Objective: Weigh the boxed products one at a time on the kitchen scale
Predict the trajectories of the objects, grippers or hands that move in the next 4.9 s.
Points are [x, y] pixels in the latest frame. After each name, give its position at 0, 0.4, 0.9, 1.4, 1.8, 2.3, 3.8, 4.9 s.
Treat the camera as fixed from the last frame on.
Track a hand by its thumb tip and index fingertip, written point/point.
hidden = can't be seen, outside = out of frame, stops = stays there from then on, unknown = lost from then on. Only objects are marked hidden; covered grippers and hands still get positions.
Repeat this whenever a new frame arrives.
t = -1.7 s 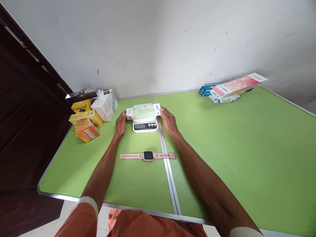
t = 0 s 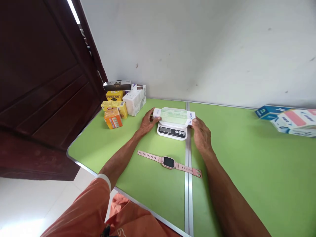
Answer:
light green and white long box: [174, 117] [160, 109] [106, 110] [109, 109] stops
pink and white long box: [299, 119] [299, 119] [299, 119] [299, 119] [299, 119] [299, 119] [234, 108] [178, 112]
left hand: [162, 116]/[155, 108] [145, 114]/[139, 105] [95, 114]/[92, 106] [99, 112]/[97, 105] [98, 110]/[98, 106] [142, 122]/[141, 124] [210, 112]/[199, 100] [150, 107]/[149, 103]
right hand: [193, 119]/[188, 115] [177, 111]/[174, 105] [118, 111]/[119, 105] [121, 111]/[122, 105] [122, 112]/[123, 104] [146, 127]/[145, 123] [265, 111]/[255, 108] [201, 118]/[190, 115]

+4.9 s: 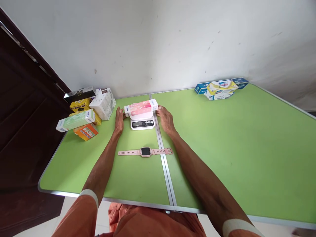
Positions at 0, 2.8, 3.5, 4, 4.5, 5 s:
pink and white long box: [141, 107] [141, 104] [81, 115] [85, 117] [84, 118] [74, 118]
left hand: [119, 109]/[119, 106] [127, 109]/[122, 103] [56, 123]/[55, 117] [62, 123]/[62, 118] [53, 122]/[55, 117] [119, 115]/[118, 113]
right hand: [159, 108]/[153, 107] [153, 104]/[150, 99] [82, 114]/[82, 109] [84, 116]/[87, 109] [85, 115]/[90, 107] [117, 114]/[118, 106]

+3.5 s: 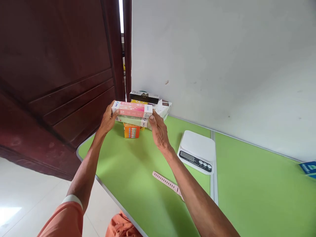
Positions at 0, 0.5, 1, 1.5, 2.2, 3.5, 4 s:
pink and white long box: [132, 110] [132, 112] [130, 113] [122, 107] stops
long blue toothpaste box: [309, 169] [309, 169] [309, 169] [309, 169] outside outside outside
left hand: [119, 109]/[117, 102] [120, 110]/[119, 105] [116, 106]/[115, 101] [186, 137]/[183, 134] outside [292, 200]/[292, 173] outside
right hand: [151, 116]/[145, 108] [147, 117]/[146, 110] [150, 117]/[150, 109] [186, 136]/[182, 125] unknown

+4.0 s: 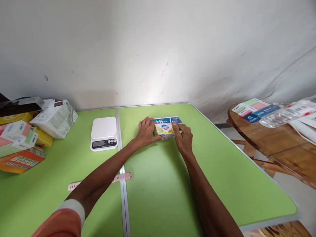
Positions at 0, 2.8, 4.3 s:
yellow and white soap box: [165, 129] [104, 125] [61, 137]
left hand: [164, 140]/[160, 125] [87, 129]/[88, 121] [59, 150]/[51, 134]
right hand: [175, 124]/[173, 122] [120, 123]/[117, 119] [68, 142]/[73, 123]

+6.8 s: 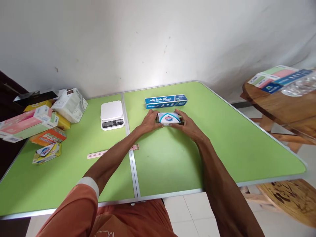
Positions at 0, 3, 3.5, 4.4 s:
blue and white soap box: [169, 118] [112, 111] stops
left hand: [163, 126]/[161, 117] [100, 112]/[102, 109] [106, 114]/[101, 107] [113, 115]/[106, 107]
right hand: [168, 124]/[172, 112] [121, 106]/[122, 104] [119, 108]/[122, 103] [115, 114]/[119, 105]

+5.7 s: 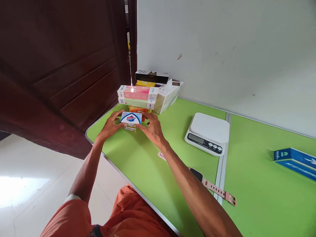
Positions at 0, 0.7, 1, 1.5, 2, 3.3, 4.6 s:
long blue toothpaste box: [299, 163] [299, 163] [299, 163] outside outside [211, 122] [215, 124]
left hand: [128, 124]/[126, 111] [126, 120]/[117, 107] [194, 143]/[193, 134] [310, 177]/[303, 142] [299, 163]/[304, 148] [183, 109]/[182, 105] [186, 110]/[188, 108]
right hand: [132, 123]/[137, 113] [136, 128]/[140, 118] [199, 144]/[200, 136] outside outside unknown

